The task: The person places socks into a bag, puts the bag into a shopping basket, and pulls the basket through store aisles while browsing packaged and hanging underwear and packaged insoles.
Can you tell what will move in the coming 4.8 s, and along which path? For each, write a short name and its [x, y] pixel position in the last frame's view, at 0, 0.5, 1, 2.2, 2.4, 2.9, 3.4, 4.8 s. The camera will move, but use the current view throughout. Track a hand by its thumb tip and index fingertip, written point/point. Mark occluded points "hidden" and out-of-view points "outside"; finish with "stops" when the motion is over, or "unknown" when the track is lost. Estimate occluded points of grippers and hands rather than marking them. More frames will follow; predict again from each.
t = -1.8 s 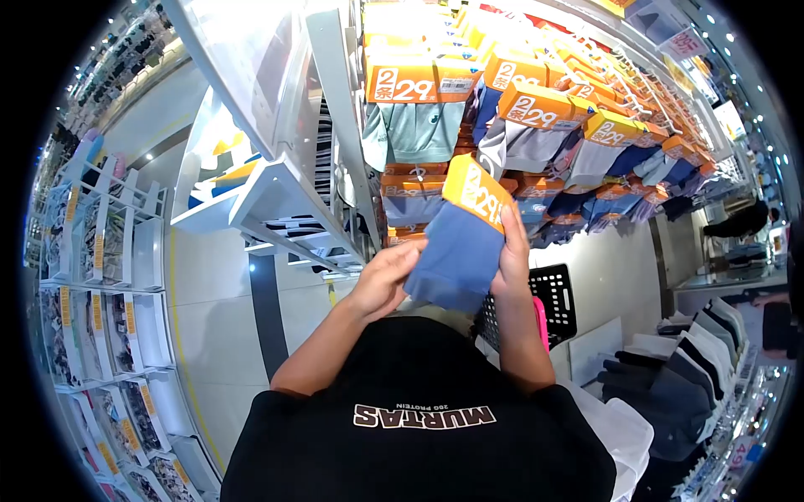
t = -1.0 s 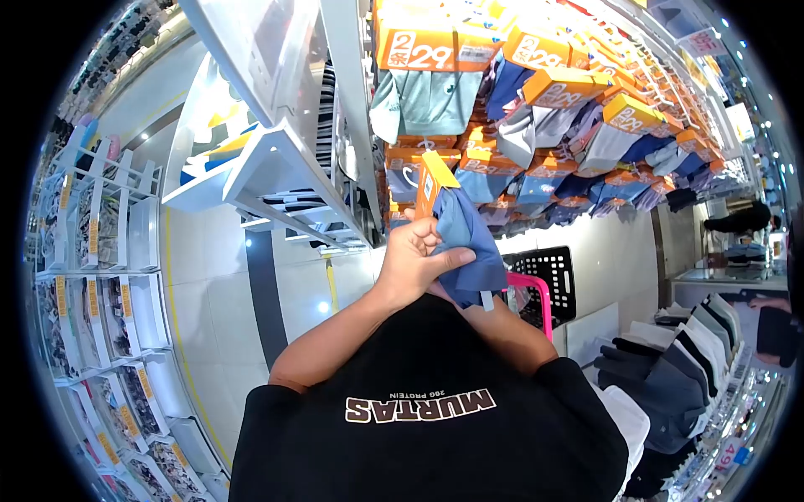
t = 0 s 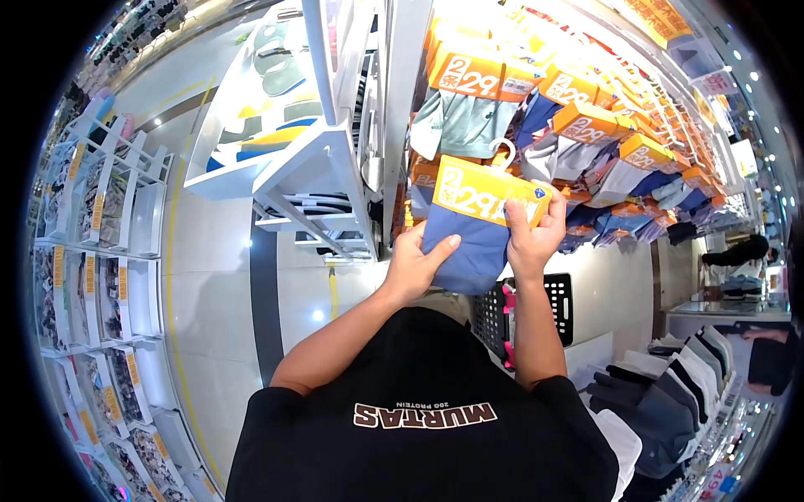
slate blue underwear pack: [480, 223] [485, 117] [473, 116] stops
gray-blue and pink underwear pack: [452, 193] [452, 193] [452, 193] [456, 261] [452, 265] [483, 265] [475, 270] [443, 189]
left hand: [456, 238]/[460, 228] [448, 153]/[448, 145] [429, 193]/[409, 166] [439, 241]/[447, 230] [437, 241]/[443, 232] [485, 293]/[483, 237] [470, 269]/[475, 261] [427, 239]/[426, 237]
right hand: [509, 202]/[534, 183] [530, 85]/[548, 71] [494, 171]/[520, 153] [497, 233]/[480, 222] [490, 235]/[479, 221] [499, 256]/[455, 234] [483, 248]/[452, 243] [520, 194]/[540, 183]

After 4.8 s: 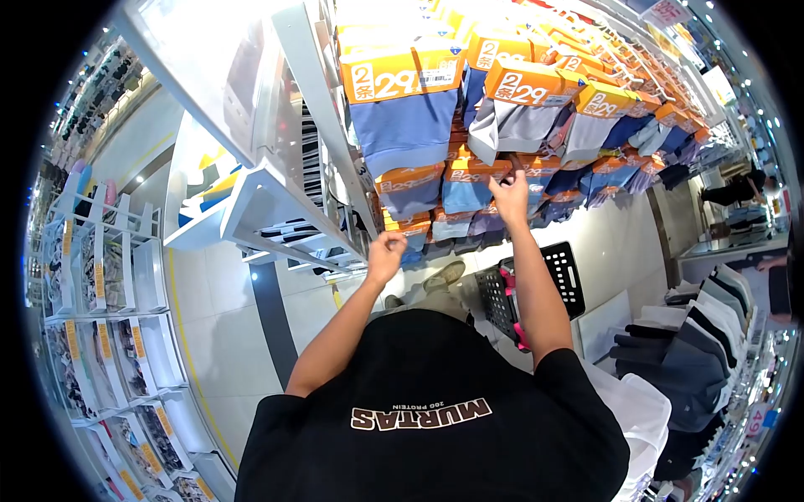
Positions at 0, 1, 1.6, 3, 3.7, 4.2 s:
light blue underwear pack: [471, 186] [435, 254] [420, 255] [414, 247] [456, 250] [482, 195]
left hand: [404, 241]/[403, 239] [426, 251]/[432, 244] [426, 264]/[426, 238] [373, 239]/[391, 226] [422, 239]/[440, 238] [466, 216]/[462, 208]
right hand: [486, 174]/[505, 158] [458, 236]/[475, 209] [456, 246]/[413, 252] [451, 238]/[429, 234] [481, 215]/[466, 210] [513, 173]/[513, 164]

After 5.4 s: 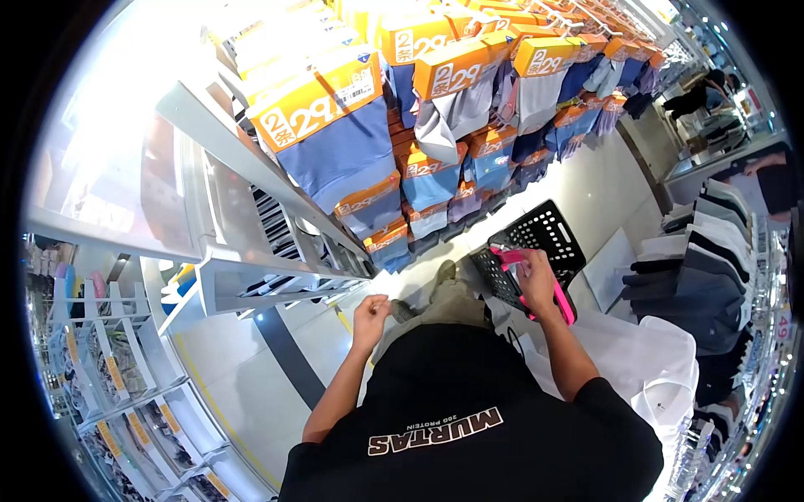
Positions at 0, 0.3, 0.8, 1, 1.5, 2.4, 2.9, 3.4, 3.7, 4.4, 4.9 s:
gray and pink underwear pack: [455, 97] [455, 97] [458, 88] [441, 96] [480, 87] [510, 114] [542, 190] [567, 200] [562, 200] [467, 89] [437, 86]
black shopping basket with pink handle: [528, 257] [542, 248] [576, 235] [592, 229] [614, 224] stops
left hand: [388, 303]/[387, 299] [431, 237]/[424, 227] [455, 133]/[444, 131] [437, 145]/[436, 140] [454, 139]/[444, 134] [472, 169]/[463, 163] [533, 189]/[528, 184] [575, 197]/[564, 194] [556, 199]/[551, 199] [449, 113]/[440, 108] [428, 134]/[415, 127]
right hand: [519, 268]/[524, 257] [537, 257]/[540, 245] [569, 228]/[569, 219] [574, 209]/[579, 197] [522, 79]/[544, 30] [568, 78]/[541, 65] [558, 144]/[539, 138] [543, 179]/[516, 178] [538, 185]/[522, 190] [497, 46]/[487, 39] [562, 129]/[567, 94]

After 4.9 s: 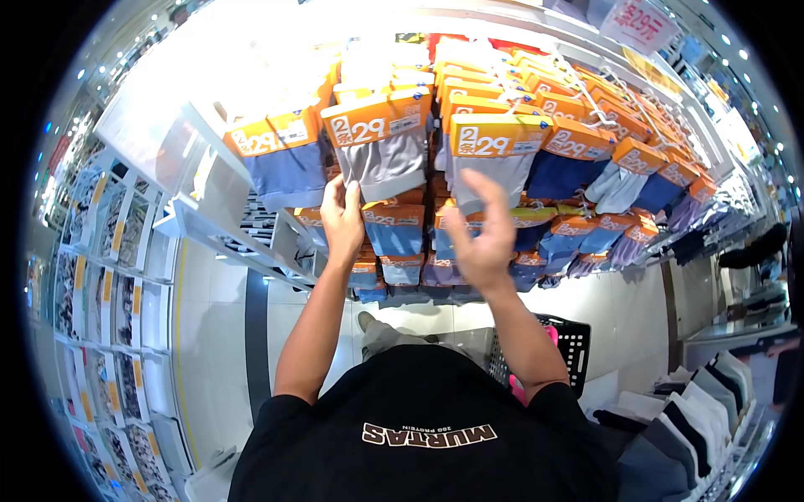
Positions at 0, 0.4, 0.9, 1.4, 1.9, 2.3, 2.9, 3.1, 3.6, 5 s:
gray and pink underwear pack with yellow-orange header: [494, 158] [484, 159] [496, 200] [466, 285] [478, 311] [469, 291] [501, 153] [481, 153] [486, 158] [486, 158]
blue printed and gray underwear pack: [460, 230] [460, 230] [460, 230] [460, 230] [460, 230] [460, 230] [460, 230] [460, 230] [458, 233] [506, 298]
left hand: [353, 183]/[353, 174] [413, 254]/[407, 242] [403, 245]/[415, 237] [447, 280]/[451, 275] [474, 308]/[476, 302] [447, 289]/[452, 285] [466, 181]/[467, 175] [448, 173]/[447, 167] [436, 214]/[430, 196] [511, 271]/[511, 283]
right hand: [449, 210]/[470, 174] [518, 154]/[541, 141] [544, 197]/[548, 176] [506, 267]/[501, 256] [475, 288]/[443, 284] [493, 261]/[470, 264] [538, 122]/[545, 115] [510, 132]/[519, 123] [470, 219]/[489, 209] [500, 283]/[489, 274]

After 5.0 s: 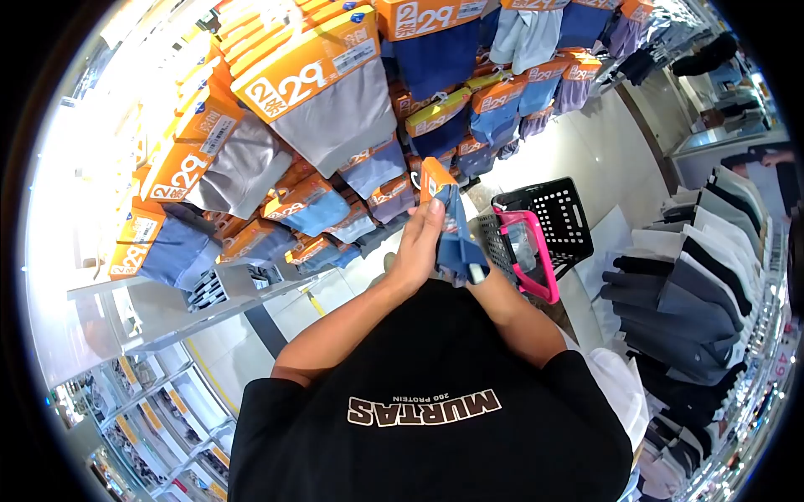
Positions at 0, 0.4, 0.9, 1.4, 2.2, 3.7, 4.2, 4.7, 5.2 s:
blue printed and gray underwear pack: [452, 226] [492, 214] [437, 196] [377, 174] stops
navy underwear pack with yellow header: [440, 125] [440, 125] [440, 125] [440, 125] [435, 135] [496, 202] [451, 137] [437, 129] [442, 125]
black shopping basket with pink handle: [536, 232] [536, 232] [536, 232] [536, 232] [536, 232] [536, 232] [536, 232] [553, 226] [560, 218]
left hand: [437, 202]/[449, 207] [472, 204]/[476, 208] [419, 211]/[415, 208] [360, 193]/[353, 191] [419, 208]/[411, 207] [486, 208]/[482, 201] [439, 146]/[426, 147] [429, 164]/[412, 164] [492, 179]/[481, 177]
right hand: [441, 206]/[425, 202] [476, 201]/[457, 197] [444, 161]/[447, 142] [388, 156]/[397, 130] [453, 126]/[458, 111] [515, 154]/[512, 152] [464, 103]/[464, 99] [520, 221]/[526, 196] [547, 221]/[545, 197]

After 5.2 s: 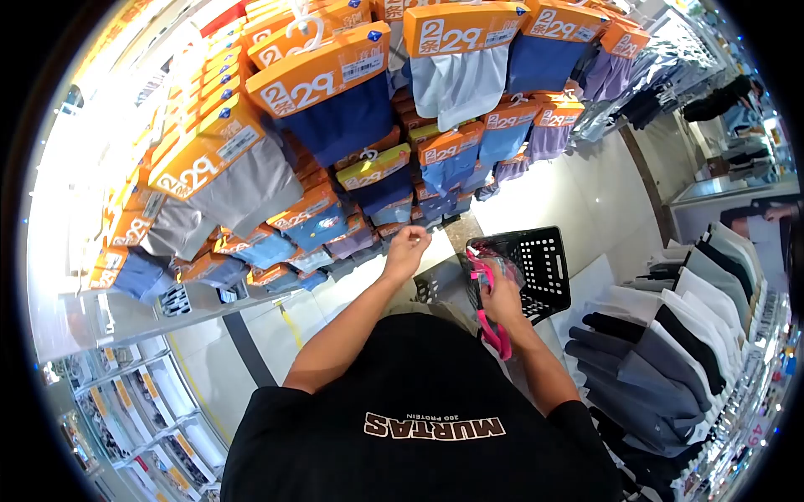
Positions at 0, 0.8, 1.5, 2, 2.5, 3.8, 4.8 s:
blue patterned underwear pack: [451, 158] [454, 162] [466, 151] [465, 165] [484, 197] [463, 168] [466, 159]
black shopping basket with pink handle: [515, 276] [554, 248] stops
left hand: [430, 236]/[422, 232] [452, 178]/[444, 174] [452, 155]/[430, 155] [455, 173]/[437, 173] [457, 201]/[463, 197] [444, 164]/[441, 168] [455, 90]/[409, 74]
right hand: [486, 285]/[488, 259] [557, 275]/[556, 256] [529, 203]/[531, 181] [467, 152]/[477, 121] [502, 156]/[498, 153] [469, 141]/[474, 127] [494, 36]/[492, 24]

